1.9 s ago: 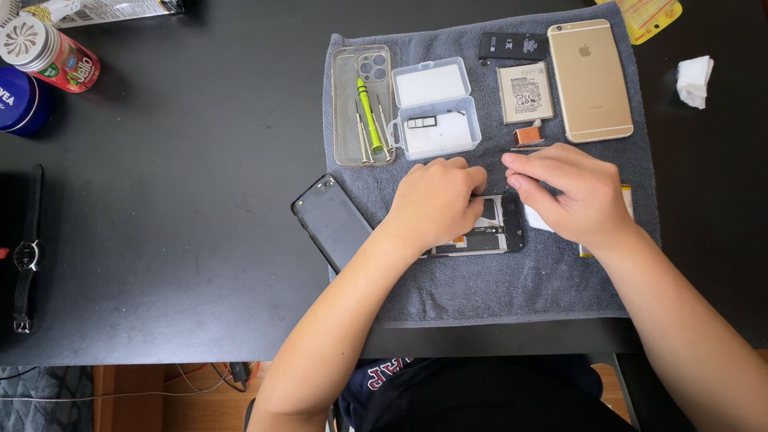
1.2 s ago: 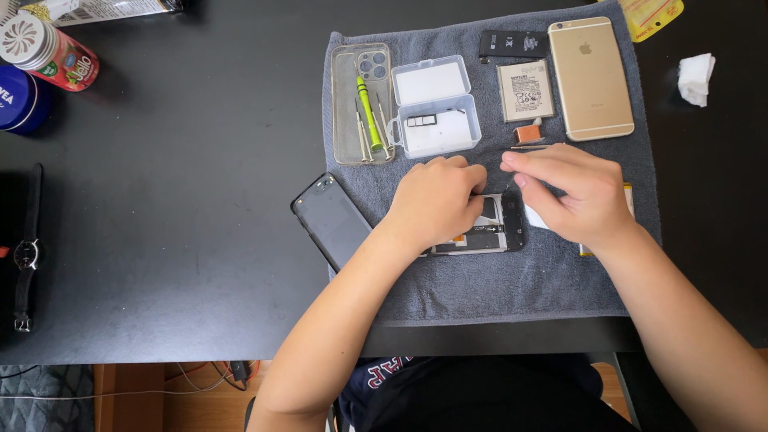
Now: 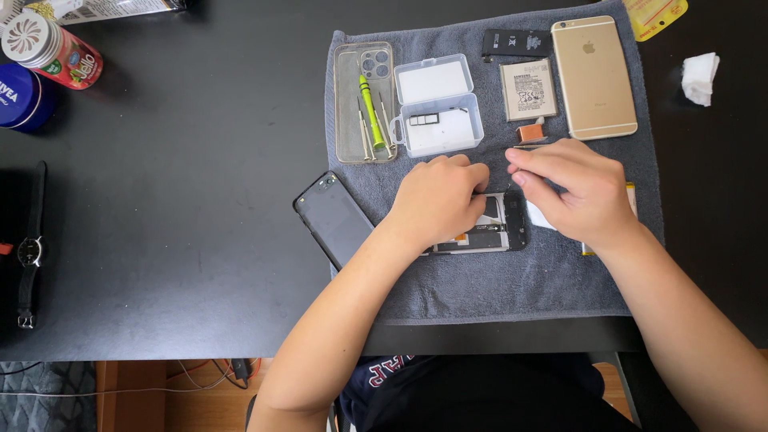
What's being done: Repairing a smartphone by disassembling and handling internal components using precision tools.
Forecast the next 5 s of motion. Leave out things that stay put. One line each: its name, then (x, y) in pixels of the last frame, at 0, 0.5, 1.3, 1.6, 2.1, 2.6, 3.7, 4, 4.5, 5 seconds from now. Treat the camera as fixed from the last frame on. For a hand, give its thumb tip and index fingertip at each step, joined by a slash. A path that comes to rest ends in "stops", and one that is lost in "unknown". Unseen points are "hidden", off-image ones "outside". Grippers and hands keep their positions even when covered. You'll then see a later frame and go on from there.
thin silver precision screwdriver: (512, 174) (513, 174) (512, 174) (513, 173) (514, 173) (514, 172) (541, 162) stops
left hand: (477, 194)/(476, 196) (478, 194)/(476, 196) (477, 195)/(472, 195) (477, 195)/(472, 196) (477, 195)/(473, 195) (477, 194)/(472, 194) (424, 116)/(430, 121) (425, 118)/(433, 121) (429, 123)/(441, 116) (460, 157)/(453, 158)
right hand: (516, 168)/(505, 153) (517, 167)/(507, 153) (522, 168)/(511, 155) (519, 169)/(514, 154) (521, 170)/(514, 152) (523, 166)/(514, 152) (537, 158)/(539, 135) (539, 157)/(539, 135) (542, 158)/(540, 138) (546, 157)/(550, 134)

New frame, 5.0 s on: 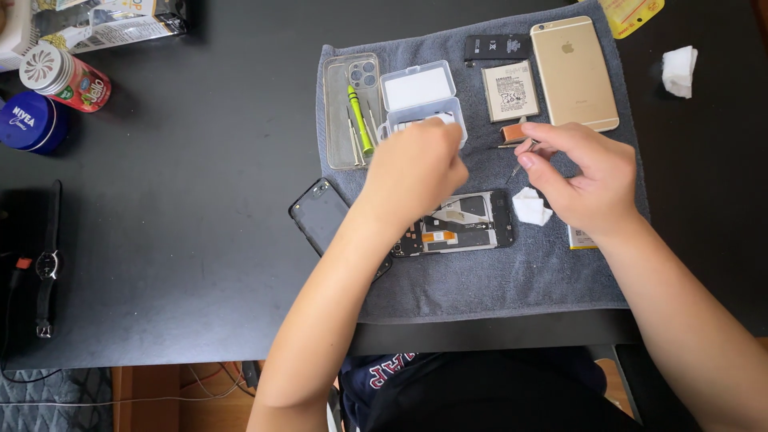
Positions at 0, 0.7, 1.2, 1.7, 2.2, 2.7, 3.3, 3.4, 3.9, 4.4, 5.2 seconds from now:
thin silver precision screwdriver: (523, 156) (532, 163) (533, 162) (535, 163) (534, 163) (519, 165) (516, 190) (518, 192) (511, 220) (507, 226) (506, 232)
left hand: (444, 156)/(438, 158) (487, 197)/(478, 193) (492, 200)/(497, 182) (494, 198)/(498, 180) (495, 199)/(497, 185) (493, 204)/(506, 180) (501, 226)/(498, 210) (502, 226)/(502, 208) (495, 242)/(504, 223) (493, 238)/(500, 226) (448, 222)/(464, 207)
right hand: (525, 153)/(526, 130) (537, 155)/(543, 129) (540, 156)/(550, 129) (540, 152)/(550, 127) (540, 149)/(550, 127) (524, 163)/(522, 142) (518, 188)/(514, 170) (522, 191)/(517, 173) (518, 217)/(514, 207) (516, 224)/(511, 218) (511, 228)/(508, 220)

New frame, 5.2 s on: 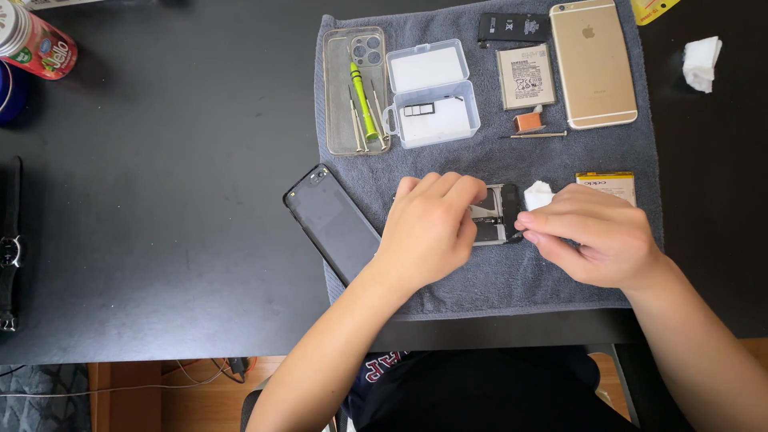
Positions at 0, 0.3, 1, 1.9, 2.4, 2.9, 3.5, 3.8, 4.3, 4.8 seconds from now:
left hand: (458, 218)/(477, 202) (469, 233)/(485, 195) (482, 247)/(493, 182) stops

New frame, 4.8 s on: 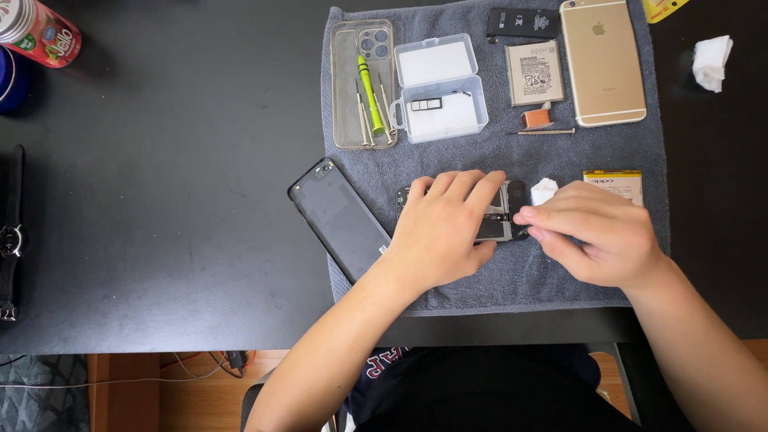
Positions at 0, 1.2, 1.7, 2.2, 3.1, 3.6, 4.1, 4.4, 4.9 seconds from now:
thin silver precision screwdriver: (526, 228) (525, 228) (525, 228) (523, 230) (535, 222) (548, 214) stops
left hand: (487, 242)/(499, 176) (487, 243)/(500, 176) (487, 242)/(499, 175) (489, 243)/(499, 177) (434, 123)/(429, 122) (429, 114)/(439, 119) (430, 113)/(433, 115) (423, 103)/(433, 104) (431, 100)/(440, 101)
right hand: (533, 222)/(526, 214) (528, 223)/(528, 212) (527, 224)/(531, 215) (524, 227)/(527, 217) (542, 216)/(545, 205) (555, 208)/(558, 201) stops

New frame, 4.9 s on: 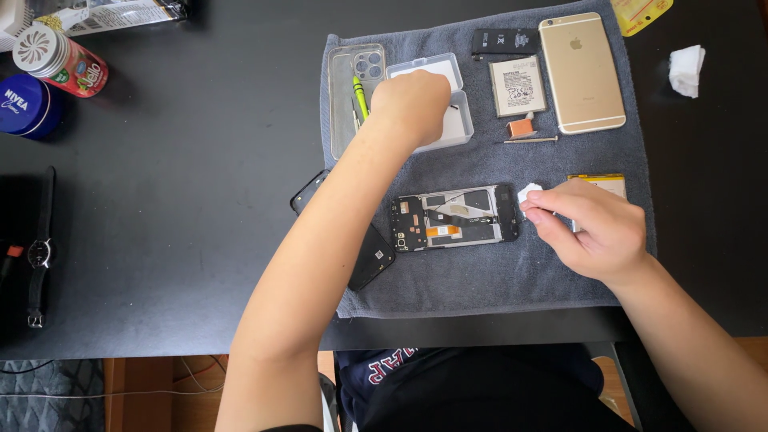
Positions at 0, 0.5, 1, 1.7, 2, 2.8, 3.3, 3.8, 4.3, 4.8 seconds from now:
thin silver precision screwdriver: (526, 212) (524, 213) (524, 214) (523, 213) (524, 213) (525, 213) (525, 213) (524, 211) (533, 203) (540, 196)
left hand: (419, 113)/(429, 114) (417, 114)/(424, 116) (405, 112)/(413, 113) (414, 116)/(424, 117) (416, 115)/(423, 116) (420, 119)/(424, 118) (419, 116)/(419, 109) (403, 162)/(401, 159) (420, 170)/(431, 173) (412, 155)/(424, 158)
right hand: (532, 207)/(533, 200) (532, 206)/(531, 201) (532, 207)/(529, 201) (532, 207)/(531, 199) (533, 207)/(531, 200) (533, 208)/(533, 200) (531, 208)/(530, 200) (531, 205)/(528, 199) (560, 182)/(544, 163) (539, 207)/(533, 208)

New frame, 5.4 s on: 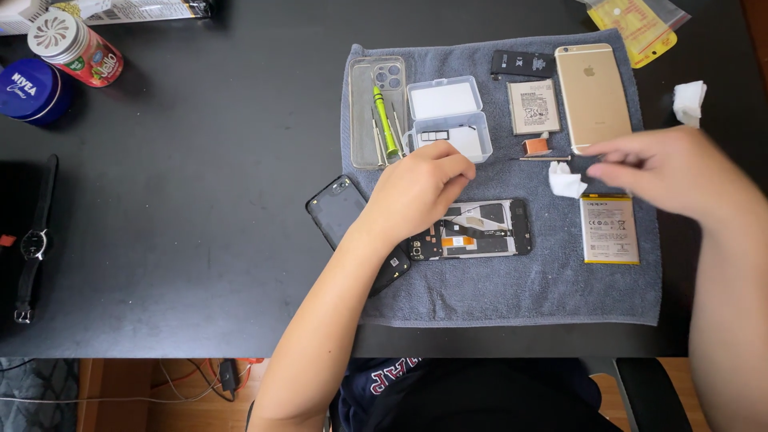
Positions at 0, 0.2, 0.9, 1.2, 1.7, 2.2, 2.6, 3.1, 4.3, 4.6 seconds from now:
thin silver precision screwdriver: (596, 168) (632, 151) (553, 164) (551, 171) (550, 173) (547, 176) (549, 173) (542, 179) stops
left hand: (461, 178)/(466, 178) (472, 192)/(478, 192) (481, 189)/(499, 166) (489, 195)/(505, 168) (491, 195)/(505, 167) (499, 200)/(516, 168) (518, 196)/(548, 148) (514, 194)/(539, 163) (477, 198)/(472, 192) (477, 199)/(473, 192)
right hand: (597, 175)/(588, 152) (629, 136)/(633, 112) (567, 155)/(561, 138) (565, 162)/(558, 146) (563, 163)/(557, 148) (558, 165)/(586, 144) (557, 165)/(564, 154) (548, 173)/(549, 166) (546, 179)/(550, 177) (549, 177)/(549, 175)

